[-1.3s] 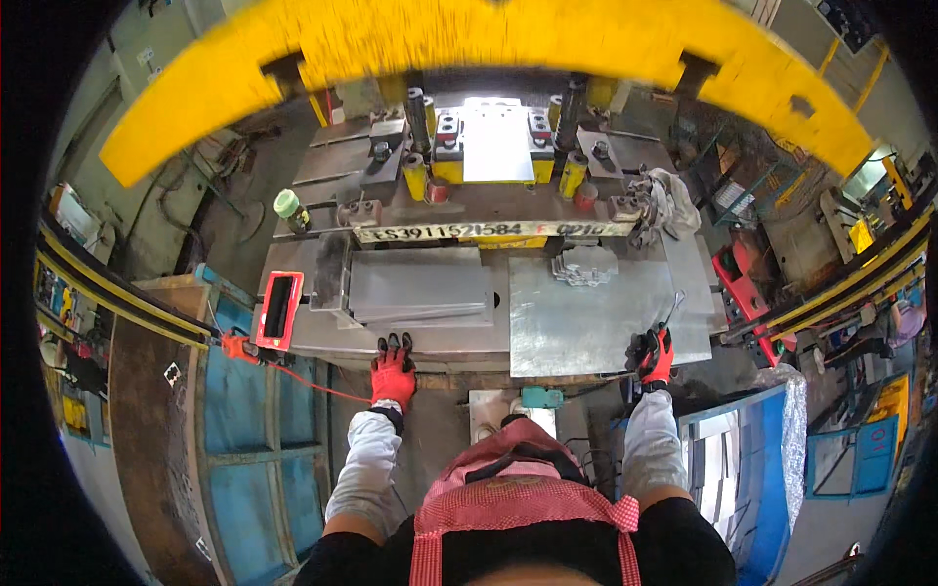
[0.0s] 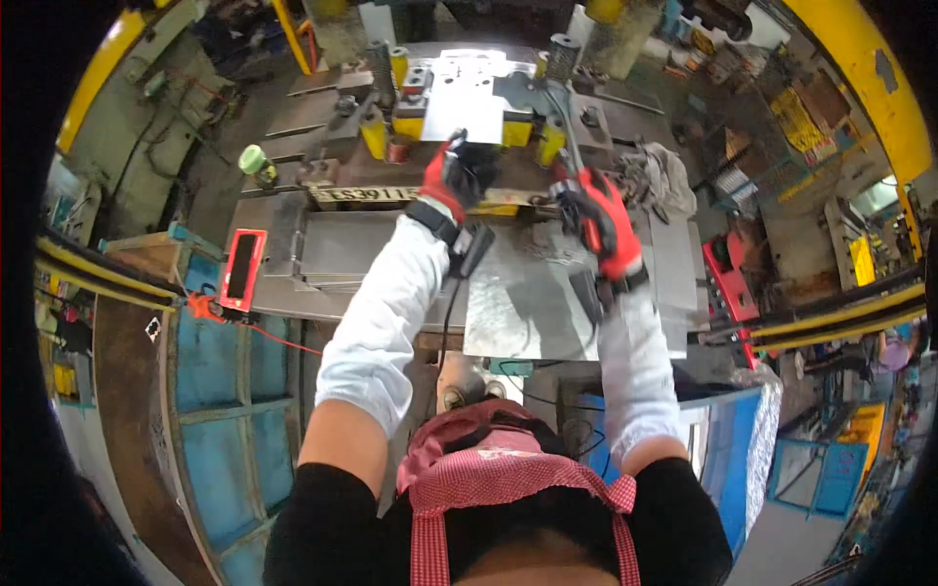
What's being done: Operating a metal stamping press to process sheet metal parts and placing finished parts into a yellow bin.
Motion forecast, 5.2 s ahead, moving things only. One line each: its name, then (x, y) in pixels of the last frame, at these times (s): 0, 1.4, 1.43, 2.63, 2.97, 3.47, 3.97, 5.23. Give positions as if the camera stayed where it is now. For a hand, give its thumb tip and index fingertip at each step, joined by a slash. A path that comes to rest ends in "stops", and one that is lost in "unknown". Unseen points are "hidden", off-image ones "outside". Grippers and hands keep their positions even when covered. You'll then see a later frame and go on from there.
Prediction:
rectangular sheet metal strip: (465, 100) (482, 151) (477, 137) (470, 122) (473, 120) (471, 118) hidden (400, 250)
red-handled metal pickup tool: (573, 154) (525, 162) (521, 152) (626, 309) (628, 310) (627, 308) (626, 306) (554, 226)
left hand: (456, 137)/(478, 135) (397, 172)/(448, 176) (413, 177)/(465, 182) (440, 161)/(475, 165) (443, 159)/(478, 164) (440, 160)/(475, 165) (440, 164)/(471, 166) (365, 342)/(361, 320)
right hand: (573, 199)/(566, 180) (536, 199)/(526, 173) (534, 176)/(525, 154) (612, 316)/(609, 324) (614, 316)/(611, 320) (614, 317)/(610, 318) (613, 315)/(611, 316) (559, 267)/(557, 239)

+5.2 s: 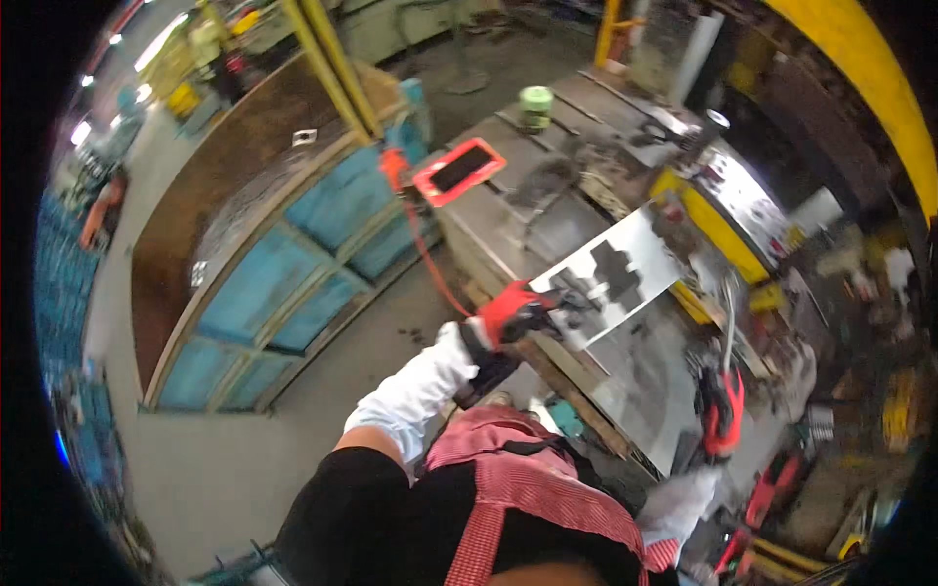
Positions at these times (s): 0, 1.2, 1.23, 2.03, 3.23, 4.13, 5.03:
red-handled metal pickup tool: (727, 352) (728, 423) (734, 423) (720, 462) stops
left hand: (540, 327)/(549, 308) (466, 311)/(468, 289) (462, 316)/(465, 293) (486, 343)/(490, 332) (547, 336)/(555, 319) (546, 334)/(548, 317) (634, 361)/(630, 338)
right hand: (712, 384)/(721, 362) (721, 431)/(714, 424) (721, 437)/(714, 429) (713, 465)/(736, 465) (669, 419)/(694, 406) (668, 417)/(693, 407) (724, 368)/(722, 363)

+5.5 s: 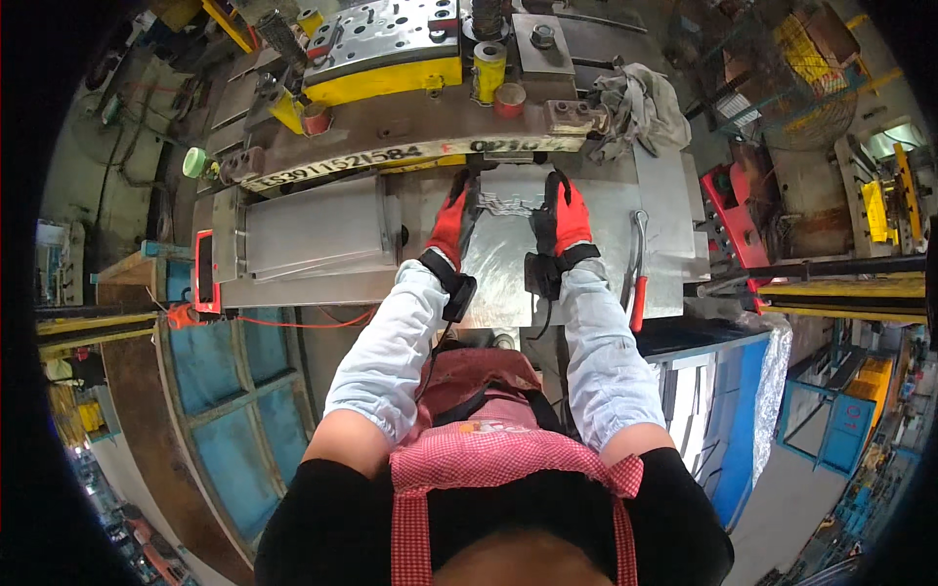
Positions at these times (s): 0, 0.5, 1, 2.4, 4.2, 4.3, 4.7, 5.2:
stack of stamped metal parts: (511, 189) (508, 192) (511, 197) (489, 225) (423, 310) (418, 313) (423, 314) (410, 322)
left hand: (469, 192)/(473, 182) (473, 192)/(476, 177) (487, 182)/(486, 174) (464, 214)/(457, 205) (403, 318)/(409, 305) (387, 303)/(412, 294) (401, 318)/(408, 302) (386, 315)/(412, 300)
right hand: (551, 186)/(557, 174) (552, 188)/(558, 177) (547, 180)/(547, 174) (526, 206)/(536, 183) (441, 287)/(445, 266) (442, 288)/(444, 267) (439, 291)/(440, 267) (433, 302)/(445, 266)

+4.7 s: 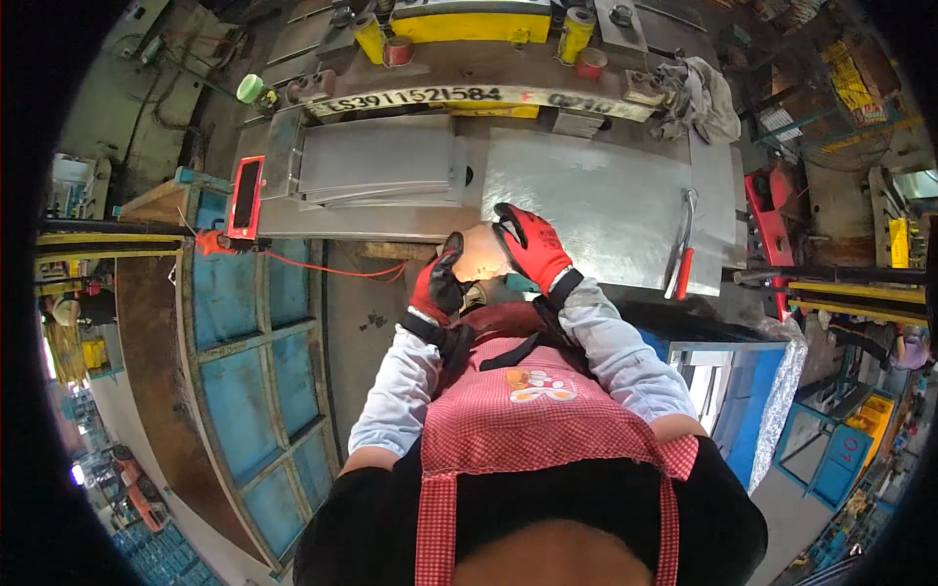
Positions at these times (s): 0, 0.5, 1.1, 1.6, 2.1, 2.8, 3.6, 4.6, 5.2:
stack of stamped metal parts: (481, 252) (471, 257) (448, 292) (544, 318) (550, 364) (588, 500) (599, 574) outside outside
left hand: (451, 259)/(459, 245) (439, 252)/(466, 241) (411, 306)/(409, 276) (494, 298)/(506, 277) (522, 333)/(537, 326) (579, 476)/(593, 473) (611, 573)/(611, 574) outside outside
right hand: (499, 233)/(502, 211) (492, 242)/(507, 211) (465, 283)/(489, 252) (567, 322)/(578, 311) (564, 374)/(575, 369) (597, 505)/(600, 492) (593, 573)/(593, 565) outside outside

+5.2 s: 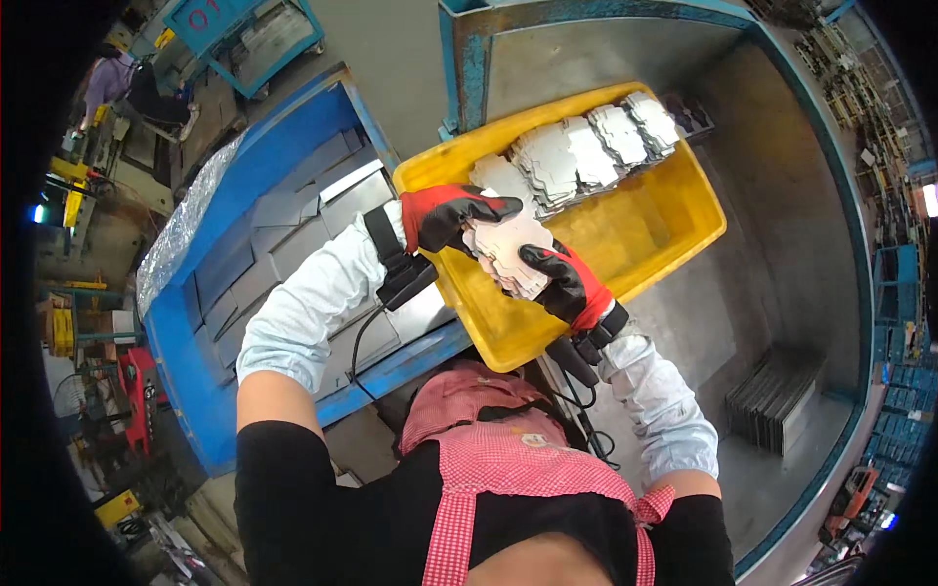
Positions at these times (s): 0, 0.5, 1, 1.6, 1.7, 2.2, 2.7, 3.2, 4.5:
stack of stamped metal parts: (511, 248) (492, 253) (466, 237) (466, 237) (467, 238) (462, 233) (459, 235) (459, 235) (447, 227)
left hand: (489, 224)/(516, 211) (448, 156)/(430, 132) (446, 157)/(425, 132) (444, 156)/(423, 131) (445, 156)/(425, 133) (443, 153)/(425, 131) (446, 156)/(422, 134) (440, 154)/(422, 134) (430, 158)/(419, 141)
right hand: (532, 250)/(508, 238) (512, 262)/(498, 256) (472, 239)/(464, 239) (462, 232)/(460, 251) (458, 233)/(461, 248) (455, 260)/(455, 249) (510, 255)/(500, 245) (480, 259)/(471, 261) (458, 239)/(455, 262)

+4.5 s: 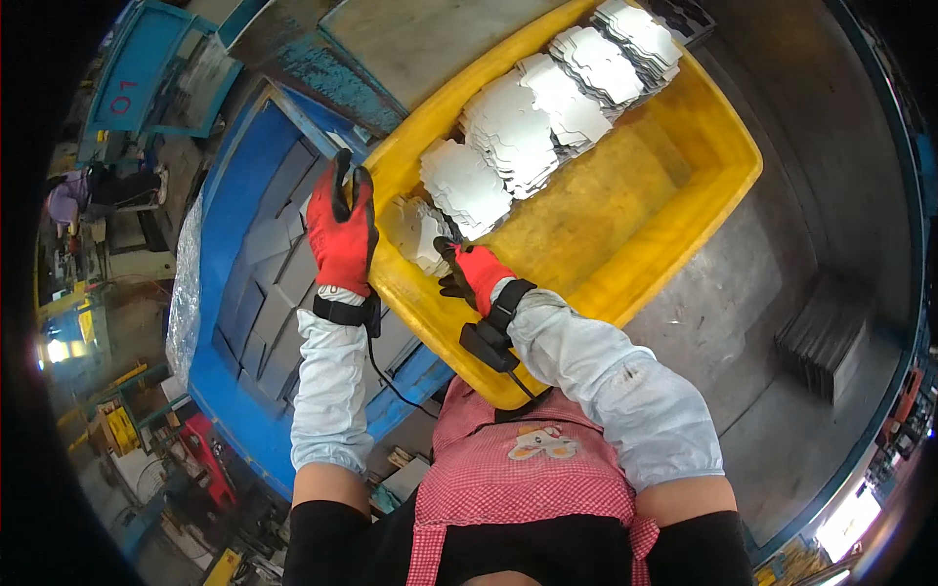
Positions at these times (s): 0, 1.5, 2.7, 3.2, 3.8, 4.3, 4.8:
left hand: (360, 176)/(343, 158) (371, 165)/(350, 150) (360, 179)/(348, 158) (361, 173)/(346, 157) (367, 167)/(349, 154) (374, 166)/(351, 150) (377, 165)/(349, 147)
right hand: (438, 239)/(446, 258) (445, 250)/(447, 249) (433, 264)/(438, 258) (438, 258)/(436, 249) (449, 271)/(464, 258) (434, 268)/(400, 234) (444, 263)/(413, 227)

